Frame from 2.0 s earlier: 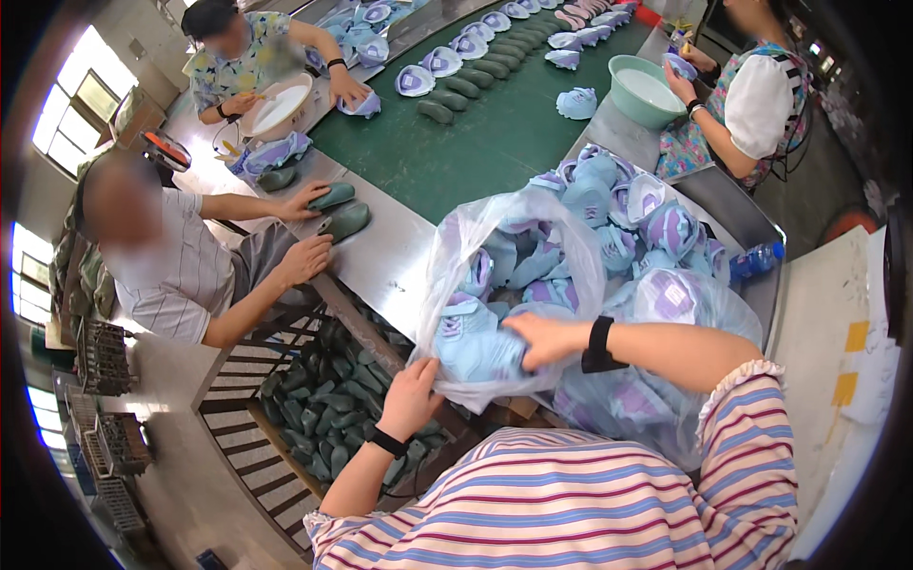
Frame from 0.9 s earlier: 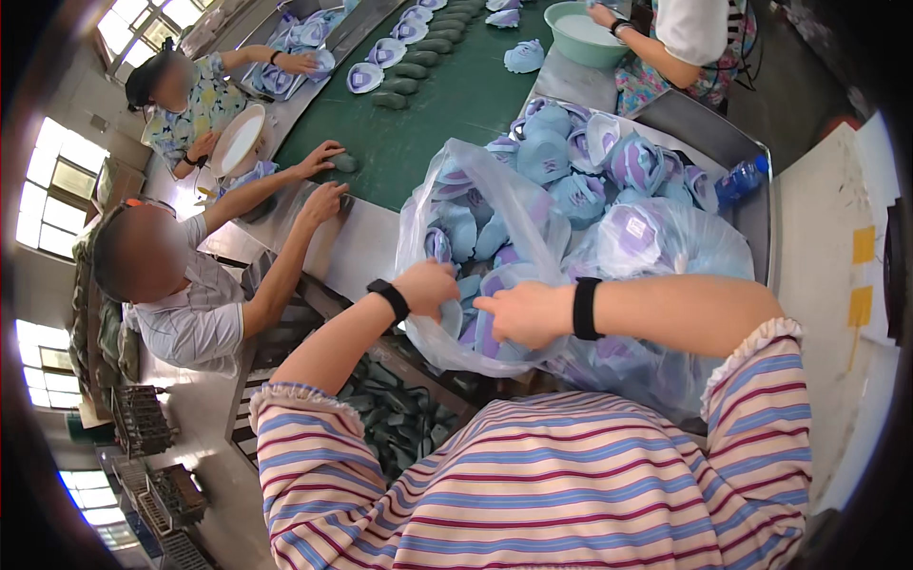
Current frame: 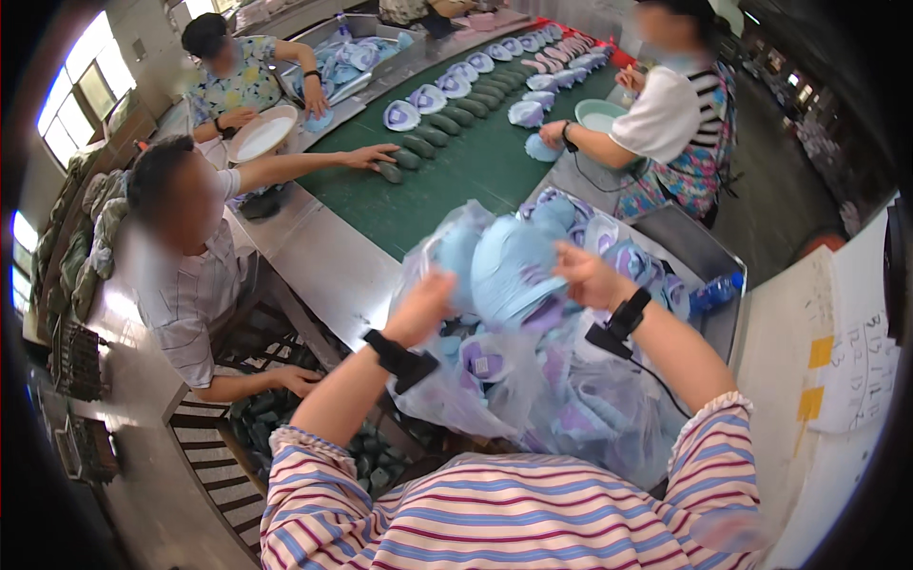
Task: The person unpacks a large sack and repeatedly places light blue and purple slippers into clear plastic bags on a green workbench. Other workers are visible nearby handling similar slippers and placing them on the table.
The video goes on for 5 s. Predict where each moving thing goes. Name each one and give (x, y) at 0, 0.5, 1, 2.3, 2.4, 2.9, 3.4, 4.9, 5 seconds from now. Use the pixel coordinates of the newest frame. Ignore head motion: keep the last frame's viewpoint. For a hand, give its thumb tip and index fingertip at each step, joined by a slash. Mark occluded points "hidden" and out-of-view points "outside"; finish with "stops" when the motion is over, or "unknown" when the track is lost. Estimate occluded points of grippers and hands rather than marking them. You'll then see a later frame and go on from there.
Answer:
open clear plastic bag: (471, 335) (471, 335) (471, 335) (474, 311) (476, 313) (466, 305) stops
blue and purple shoe uppers: (456, 259) (368, 146) (323, 153) stops
stack of blue and purple shoe uppers: hidden (482, 352) (474, 366) (458, 352) (466, 331) (492, 285) (495, 294) (617, 247) (615, 250)
blue and purple shoe upper: hidden hidden hidden (423, 360) (423, 352) (453, 258) (465, 259) (540, 214) (537, 216)
left hand: (451, 277)/(462, 270) (355, 132)/(343, 131) (449, 388)/(478, 352) (425, 421)/(431, 398) (435, 422)/(440, 407) (471, 296)/(476, 275) (456, 274)/(468, 267) (535, 216)/(537, 224) (544, 222)/(542, 226)
right hand: (547, 278)/(529, 257) (533, 346)/(518, 330) (493, 370)/(481, 364) (489, 364)/(465, 323) (497, 340)/(483, 294) (528, 265)/(500, 275) (526, 305)/(512, 273) (643, 244)/(633, 238) (640, 245)/(630, 239)

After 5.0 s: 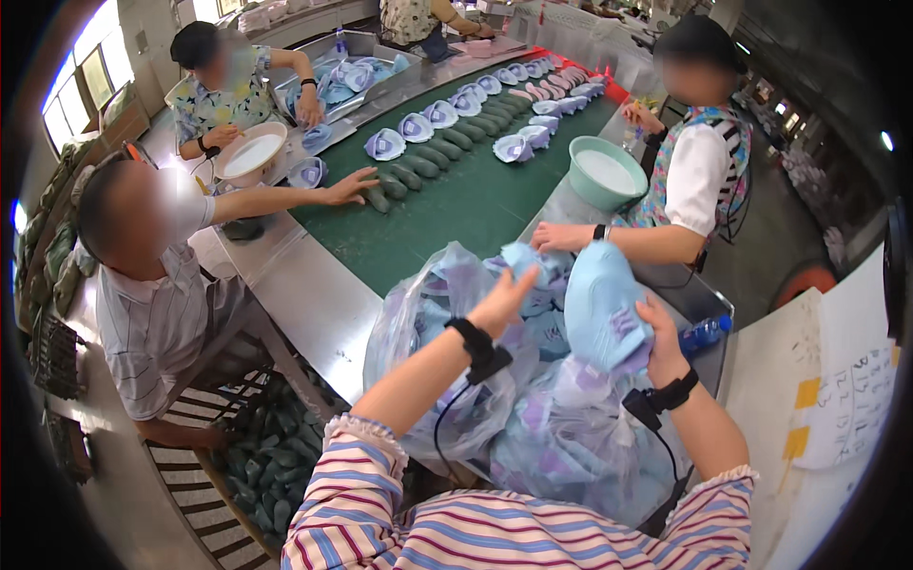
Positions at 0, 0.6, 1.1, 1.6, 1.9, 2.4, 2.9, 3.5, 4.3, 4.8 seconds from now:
open clear plastic bag: (445, 353) (445, 353) (449, 351) (444, 356) (451, 358) (448, 367) (447, 372) (443, 364) (447, 379) (447, 379)
stack of blue and purple shoe uppers: (606, 306) (340, 159) (331, 180) (331, 180) (331, 180) (331, 180) (331, 180) (331, 180) (331, 180) hidden
stack of blue and purple shoe uppers: hidden (450, 393) (464, 390) (512, 329) (602, 304) (549, 321) (549, 321) hidden hidden hidden
stack of blue and purple shoe uppers: hidden hidden hidden hidden hidden (470, 429) (470, 366) (562, 308) (546, 327) (546, 327)
stack of blue and purple shoe uppers: hidden hidden hidden hidden hidden (432, 413) (432, 413) (427, 404) (458, 365) (448, 358)
left hand: (532, 274)/(529, 274) (334, 164)/(327, 164) (454, 425)/(450, 393) (430, 423)/(438, 402) (460, 480)/(477, 460) (396, 443)/(399, 424) (412, 467)/(413, 423) (404, 441)/(387, 420) (432, 386)/(446, 367) (408, 346)/(417, 337)
right hand: (634, 303)/(623, 294) (563, 369)/(550, 343) (483, 393)/(474, 385) (530, 299)/(529, 303) (578, 285)/(576, 268) (494, 440)/(492, 438) (475, 352)/(476, 353) (584, 293)/(577, 270) (490, 398)/(487, 373) (516, 405)/(516, 384)

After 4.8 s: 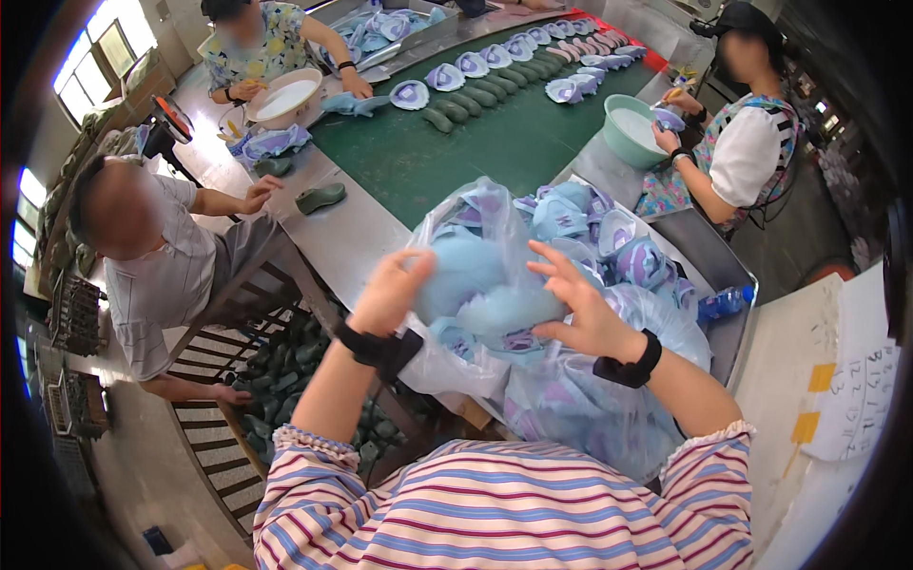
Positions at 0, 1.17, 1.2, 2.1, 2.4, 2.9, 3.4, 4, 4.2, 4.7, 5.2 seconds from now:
stack of blue and purple shoe uppers: (471, 281) (348, 100) (348, 100) (348, 100) (348, 100) (348, 100) (348, 100) hidden hidden hidden hidden
blue and purple shoe uppers: hidden hidden hidden (491, 262) (446, 256) hidden hidden hidden hidden hidden hidden
stack of blue and purple shoe uppers: hidden hidden hidden hidden (491, 321) (495, 320) (514, 262) (500, 249) (512, 250) (497, 232) (550, 223)
left hand: (431, 263)/(442, 259) (447, 352)/(449, 319) (444, 351)/(444, 316) (467, 287)/(468, 264) (439, 275)/(435, 247) (445, 353)/(455, 344) (453, 325)/(450, 300) (457, 256)/(459, 241) (476, 272)/(475, 252) (470, 240)/(467, 225) (505, 233)/(500, 206)
right hand: (535, 331)/(537, 307) (477, 325)/(470, 319) (489, 331)/(487, 329) (498, 272)/(503, 248) (512, 332)/(508, 322) (501, 332)/(480, 309) (546, 277)/(543, 222) (531, 258)/(533, 208) (540, 263)/(548, 221) (521, 264)/(547, 191) (586, 260)/(594, 220)

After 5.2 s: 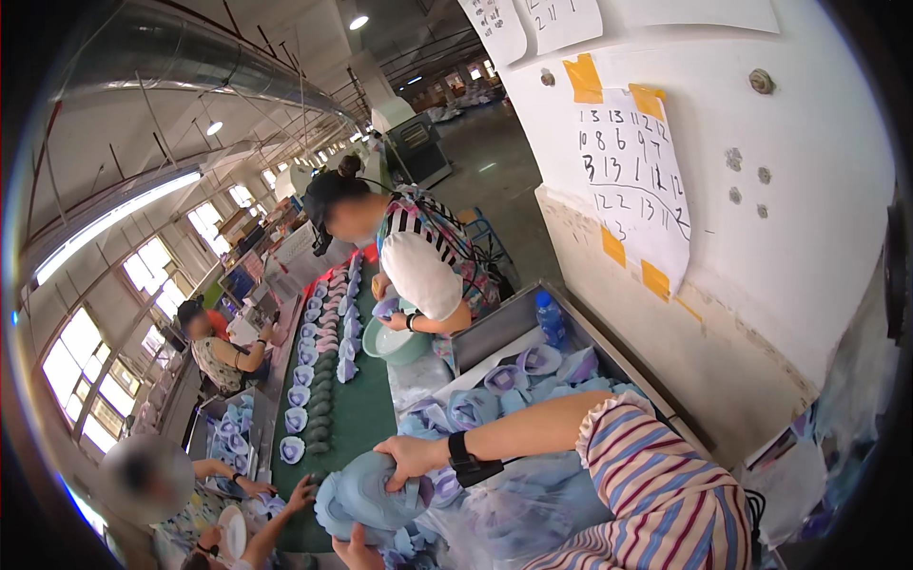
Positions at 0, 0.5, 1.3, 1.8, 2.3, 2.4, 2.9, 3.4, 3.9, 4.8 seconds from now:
stack of blue and purple shoe uppers: (371, 496) (349, 495) (360, 493) (382, 476) (392, 480) (373, 486) (310, 497) (273, 529) (273, 529) hidden
blue and purple shoe uppers: hidden (400, 472) (382, 448) (401, 446) (400, 470) (407, 455) (395, 487) (395, 487) hidden hidden
left hand: (358, 526)/(348, 514) (347, 513)/(343, 502) (358, 513)/(357, 502) (359, 480)/(376, 480) (389, 486)/(387, 476) (372, 496)/(362, 483) (305, 508)/(295, 500) (430, 552)/(433, 540) (447, 552)/(435, 530) unknown
right hand: (393, 496)/(377, 473) (433, 464)/(421, 469) (404, 438)/(392, 429) (427, 441)/(396, 416) (415, 476)/(391, 451) (428, 452)/(408, 429) (456, 429)/(437, 415) (398, 422)/(387, 405) (453, 513)/(437, 514) (433, 524)/(431, 518)

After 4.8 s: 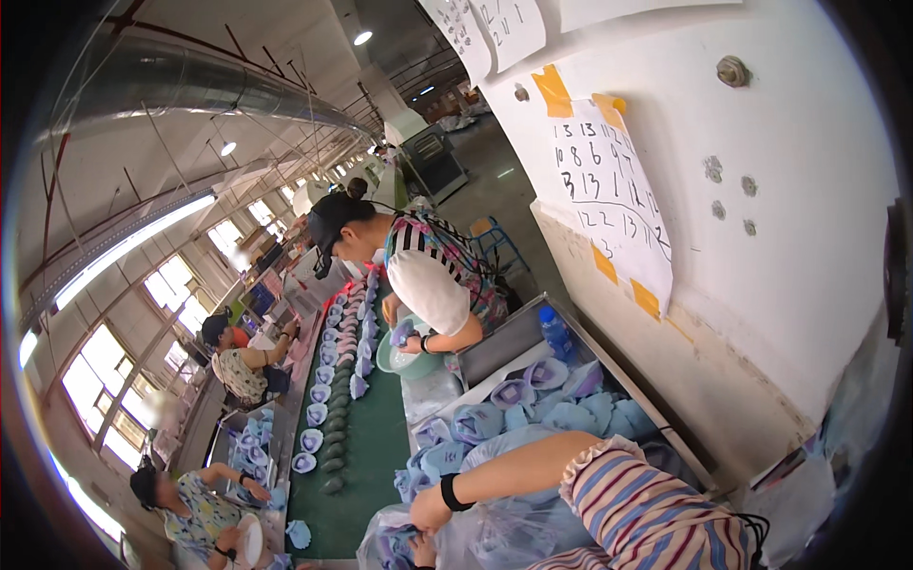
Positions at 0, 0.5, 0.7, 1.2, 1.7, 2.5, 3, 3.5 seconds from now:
open clear plastic bag: (414, 539) (403, 538) (404, 537) (414, 537) (417, 532) (394, 548) (432, 558) (381, 555)
stack of blue and purple shoe uppers: hidden hidden hidden hidden hidden (416, 547) (399, 553) (404, 532)
right hand: (432, 534)/(431, 528) outside/(427, 563) outside/(433, 565) (454, 565)/(449, 562) (446, 519)/(445, 516) (423, 553)/(417, 550) (476, 524)/(476, 522) (415, 531)/(399, 504)

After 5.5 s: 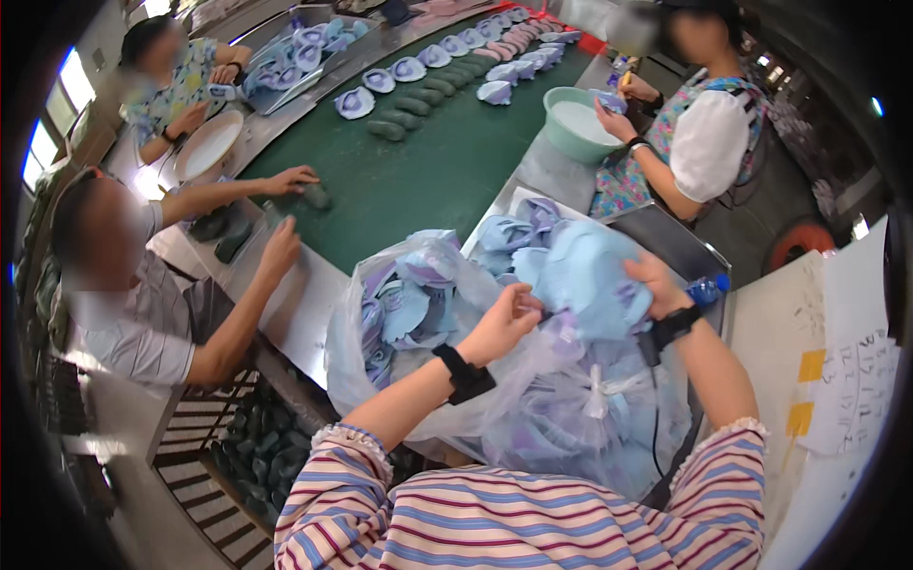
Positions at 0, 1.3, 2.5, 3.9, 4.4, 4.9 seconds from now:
stack of blue and purple shoe uppers: hidden (444, 329) (552, 326) hidden hidden hidden
blue and purple shoe uppers: hidden hidden hidden (416, 305) (511, 294) hidden
blue and purple shoe uppers: hidden hidden hidden (413, 365) (413, 365) (348, 290)
left hand: (527, 312)/(527, 293) (415, 330)/(409, 328) (493, 353)/(497, 347) (408, 302)/(400, 284) (443, 321)/(440, 300) (320, 308)/(320, 283)
right hand: (623, 259)/(606, 253) (525, 298)/(506, 259) (578, 298)/(564, 289) (515, 345)/(495, 315) (514, 282)/(515, 255) (447, 314)/(429, 292)

